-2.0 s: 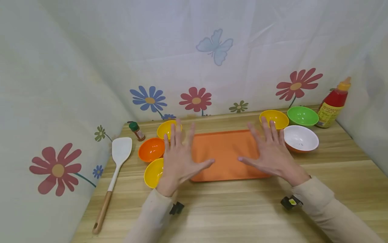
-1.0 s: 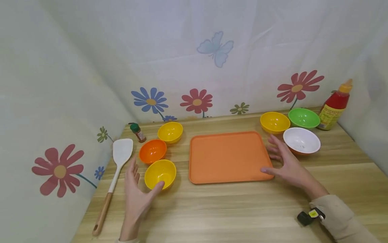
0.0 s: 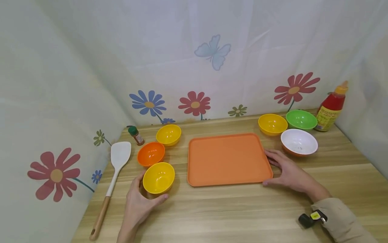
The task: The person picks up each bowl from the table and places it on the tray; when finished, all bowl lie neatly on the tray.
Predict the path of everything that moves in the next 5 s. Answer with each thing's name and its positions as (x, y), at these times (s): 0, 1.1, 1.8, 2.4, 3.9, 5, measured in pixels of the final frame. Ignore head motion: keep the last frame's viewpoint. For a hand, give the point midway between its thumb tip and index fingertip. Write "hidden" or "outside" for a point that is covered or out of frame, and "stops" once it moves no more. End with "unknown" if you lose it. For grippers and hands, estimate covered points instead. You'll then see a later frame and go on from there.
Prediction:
small yellow bowl: (159, 178) (163, 174) (183, 150) (206, 137) (246, 125) (250, 132)
left hand: (154, 180) (158, 174) (176, 151) (199, 137) (238, 125) (243, 132)

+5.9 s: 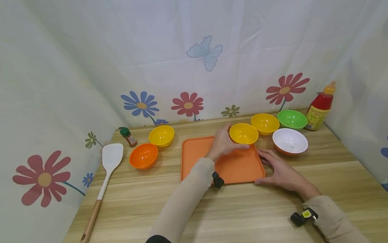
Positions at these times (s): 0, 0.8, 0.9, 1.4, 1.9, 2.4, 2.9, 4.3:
left hand: (235, 132) (232, 122) (231, 121) (222, 119) (199, 120) (175, 123) (150, 132) (142, 149)

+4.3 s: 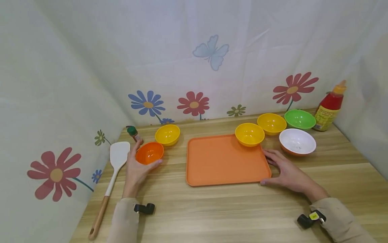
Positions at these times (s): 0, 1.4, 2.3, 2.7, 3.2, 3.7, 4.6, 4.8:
small orange bowl: (150, 154) (150, 153) (163, 139) (176, 133) (195, 127) (209, 129) (222, 135) (222, 135)
left hand: (148, 147) (148, 151) (161, 139) (173, 132) (193, 126) (205, 128) (217, 134) (216, 134)

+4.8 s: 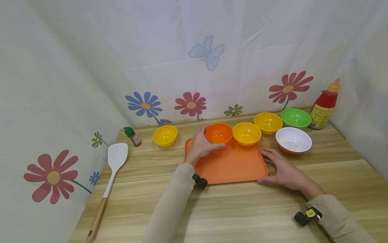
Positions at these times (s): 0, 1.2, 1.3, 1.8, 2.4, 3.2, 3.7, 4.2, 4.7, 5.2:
left hand: (214, 134) (207, 128) (204, 126) (190, 124) (166, 125) (159, 134) (158, 136) (158, 137) (161, 138) (163, 132)

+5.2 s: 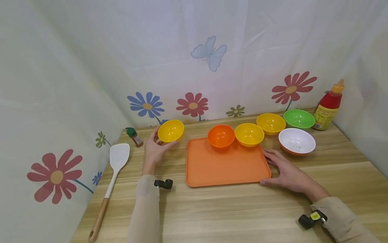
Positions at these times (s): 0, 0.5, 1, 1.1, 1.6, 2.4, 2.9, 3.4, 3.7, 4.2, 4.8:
small yellow bowl: (171, 132) (181, 132) (191, 137) (192, 137) (194, 140) stops
left hand: (165, 132) (175, 132) (185, 137) (186, 138) (188, 140) (178, 125) (171, 124) (175, 149) (182, 159) (186, 167) (189, 170)

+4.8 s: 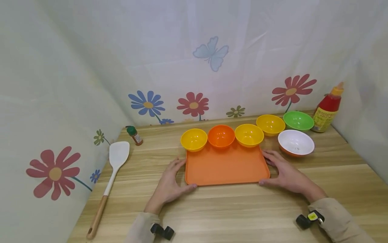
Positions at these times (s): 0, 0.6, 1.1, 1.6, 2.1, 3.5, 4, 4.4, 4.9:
white bowl with orange exterior: (296, 143) (296, 143) (296, 143) (296, 143) (296, 143) (294, 143) (289, 137) (270, 137) (245, 138)
right hand: (254, 165) (255, 162) (264, 150) (293, 128) (299, 133) (292, 142) (285, 137) (269, 137) (244, 140)

